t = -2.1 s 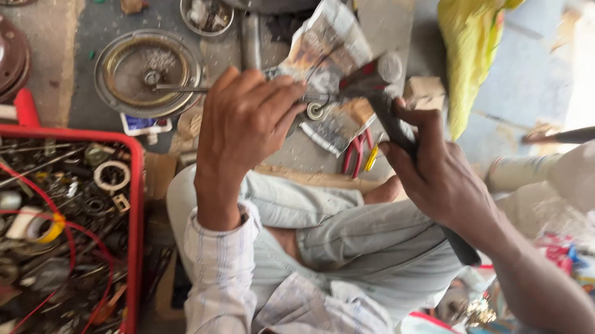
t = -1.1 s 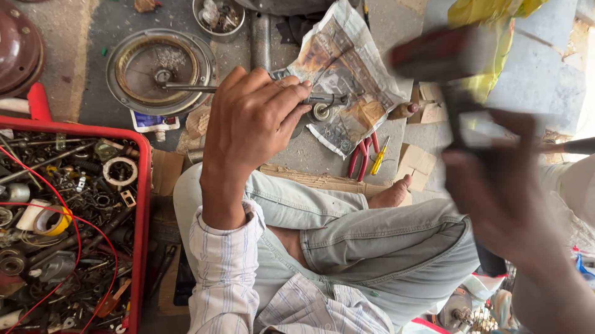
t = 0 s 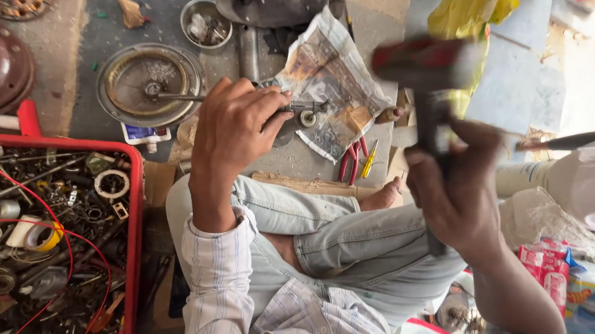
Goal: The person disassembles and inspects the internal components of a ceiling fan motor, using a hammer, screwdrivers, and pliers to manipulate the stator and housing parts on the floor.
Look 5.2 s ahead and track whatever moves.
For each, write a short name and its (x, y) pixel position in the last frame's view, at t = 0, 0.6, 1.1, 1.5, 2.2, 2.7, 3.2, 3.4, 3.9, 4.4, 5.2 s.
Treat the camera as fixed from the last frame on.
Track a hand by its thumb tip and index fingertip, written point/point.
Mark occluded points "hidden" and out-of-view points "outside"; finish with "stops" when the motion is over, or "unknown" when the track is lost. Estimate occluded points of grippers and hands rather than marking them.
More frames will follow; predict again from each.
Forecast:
hammer with red-marked head: (432, 130) (384, 157) (371, 149) (339, 151) (313, 150) stops
long T-handle rod tool: (242, 102) (238, 102) (203, 91) (191, 122) (187, 157) (197, 151) (174, 147) stops
small ball bearing: (309, 118) (309, 118) (309, 118) (309, 118) (307, 121) (373, 60) (347, 36) stops
flanged metal stand with hex hole: (292, 128) (292, 128) (292, 128) (292, 128) (292, 128) (292, 128) (292, 128) (292, 128) (258, 108) (321, 95) (295, 84)
left hand: (289, 114)/(285, 101) (286, 116)/(278, 104) (218, 102)/(210, 85) (208, 127)/(208, 114) (203, 139)/(217, 133) (227, 140)/(223, 125) (235, 123)/(243, 115) (215, 116)/(222, 110) (207, 118)/(219, 105) (262, 151)/(267, 115) (243, 110)/(238, 103)
right hand: (408, 155)/(436, 127) (371, 160)/(375, 129) (361, 141)/(374, 111) (334, 137)/(338, 120) (304, 117)/(314, 111) (370, 58)/(393, 46) (410, 99)/(430, 77) (350, 130)/(358, 96) (295, 116)/(301, 90) (346, 95)/(356, 72) (294, 96)/(307, 67)

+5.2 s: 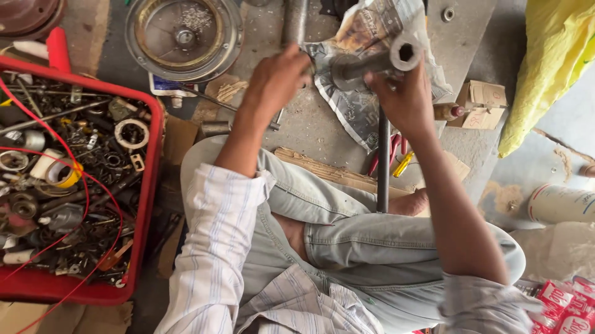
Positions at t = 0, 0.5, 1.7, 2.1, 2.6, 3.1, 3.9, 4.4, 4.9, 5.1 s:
short steel pipe: (296, 22) (296, 22) (296, 22) (296, 22) (296, 22) (296, 22) outside (308, 4) (335, 135) (338, 138)
fan housing with rotor ring: (184, 33) (184, 33) (90, 1) outside outside stops
maroon fan cover with silver inside: hidden hidden (201, 22) (201, 22) (201, 23) (208, 35) (201, 11) (188, 11) (289, 65) (312, 90)
brass-colored metal shaft: hidden (308, 70) (288, 77) stops
left hand: (305, 78)/(301, 69) (304, 74)/(304, 60) outside outside (233, 39)/(225, 21) (170, 57)/(178, 32) (176, 25)/outside (171, 21)/outside (260, 51)/(290, 41) (284, 67)/(311, 64)
right hand: (368, 76)/(395, 44) (385, 159)/(412, 123) (369, 150)/(378, 127) (359, 149)/(365, 126) (365, 154)/(372, 131) (348, 156)/(353, 136) outside (311, 10)/(320, 1) (364, 155)/(353, 119) (365, 160)/(357, 124)

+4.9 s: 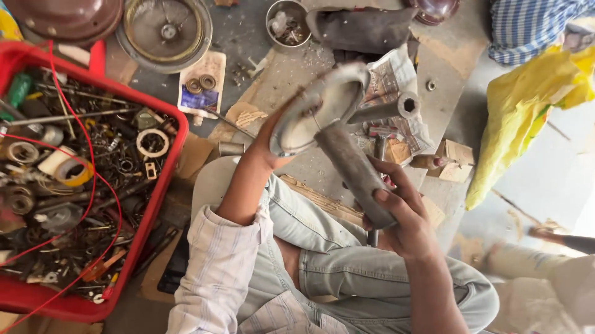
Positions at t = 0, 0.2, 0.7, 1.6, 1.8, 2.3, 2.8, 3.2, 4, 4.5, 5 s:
short steel pipe: (356, 173) (356, 175) (342, 190) (341, 177) (341, 174) (346, 195) (346, 196) (334, 206) hidden hidden hidden
maroon fan cover with silver inside: (320, 109) (337, 132) (346, 157) (355, 178) (334, 147) (332, 152) (347, 156) (351, 166) (357, 175) (348, 172) (346, 167)
left hand: (298, 95)/(322, 90) (318, 112)/(338, 111) (346, 140)/(357, 128) (363, 188)/(369, 160) (328, 136)/(338, 133) (316, 136)/(328, 133) (348, 140)/(355, 141) (355, 161)/(358, 150) (354, 192)/(372, 177) (354, 195)/(372, 172) (289, 108)/(291, 95)
right hand: (383, 194)/(373, 162) (383, 198)/(375, 166) (357, 216)/(360, 177) (328, 208)/(335, 186) (351, 200)/(366, 168) (369, 194)/(363, 175) (365, 190)/(349, 177) (343, 193)/(339, 176) (347, 196)/(346, 179) (407, 171)/(377, 160) (413, 172)/(396, 162)

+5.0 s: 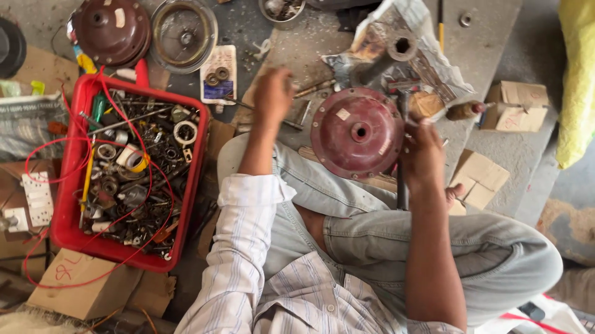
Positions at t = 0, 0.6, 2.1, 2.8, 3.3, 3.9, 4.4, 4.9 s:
brass-colored metal shaft: (313, 89) (305, 40) (375, 124) (191, 176) (270, 66) (281, 77) stops
left hand: (294, 84)/(292, 71) (319, 51)/(314, 43) (379, 135)/(383, 114) (213, 189)/(210, 174) (281, 87)/(269, 75) (188, 133)/(175, 124) (145, 189)/(137, 174) (31, 213)/(46, 202)
right hand: (429, 119)/(412, 113) (452, 134)/(456, 126) (410, 143)/(413, 131) (408, 140)/(405, 133) (400, 144)/(405, 135) (407, 139)/(412, 131) (411, 140)/(414, 131) (417, 138)/(420, 132)

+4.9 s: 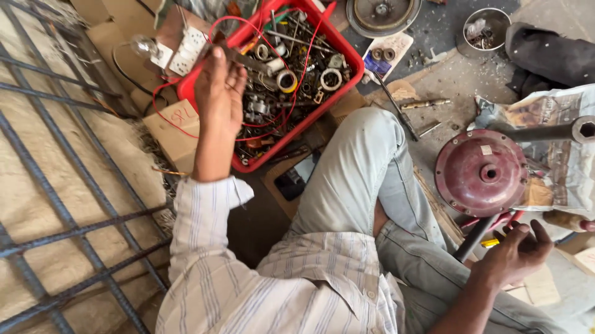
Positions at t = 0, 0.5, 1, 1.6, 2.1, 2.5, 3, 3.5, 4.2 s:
hammer with red-marked head: (476, 235) (476, 235) (493, 199) (490, 195) (511, 200) outside outside outside outside
dark steel punch shaft: (244, 60) (300, 86) (553, 164) (550, 178) (531, 178) (537, 185) (536, 186) (539, 187) (529, 189)
left hand: (216, 54)/(226, 54) (266, 64)/(277, 59) (548, 176)/(567, 161) (536, 183)/(569, 173) (524, 185)/(545, 170) (529, 191)/(549, 175) (524, 191)/(544, 177) (527, 191)/(550, 179) (524, 197)/(538, 184)
right hand: (522, 228)/(529, 225) (518, 230)/(525, 227) (474, 222)/(505, 225) (463, 224)/(504, 225) (500, 233)/(509, 230) outside outside outside outside

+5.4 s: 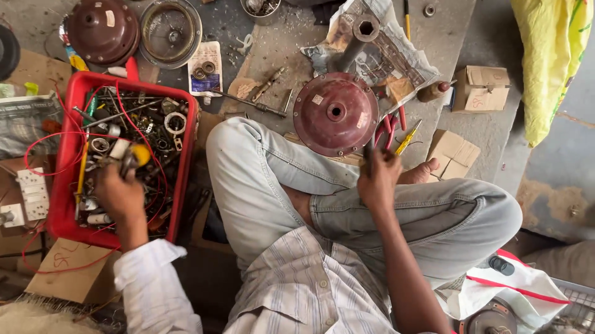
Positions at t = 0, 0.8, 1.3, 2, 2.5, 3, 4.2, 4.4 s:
short steel pipe: hidden (282, 108) (285, 59) (283, 31) stops
maroon fan cover with silver inside: (336, 113) (221, 87) (204, 108) (212, 109) (205, 104) (207, 86) (219, 67) (224, 64)
small dark ball bearing: hidden hidden (274, 108) (311, 128) (445, 50) (464, 16) stops
small metal ring part: hidden hidden hidden hidden hidden hidden (513, 61) (538, 50)
left hand: (130, 170)/(119, 167) (209, 68)/(233, 49) (200, 81)/(195, 59) (201, 91)/(214, 69) (208, 83)/(223, 60) (212, 58)/(230, 39) (228, 45)/(240, 26) (226, 37)/(241, 18)
right hand: (362, 163)/(370, 144) (293, 121)/(298, 71) (277, 59)/(281, 29) (302, 126)/(295, 110) (431, 57)/(437, 38) (538, 34)/(544, 21) (513, 64)/(512, 61) (538, 47)/(532, 48)

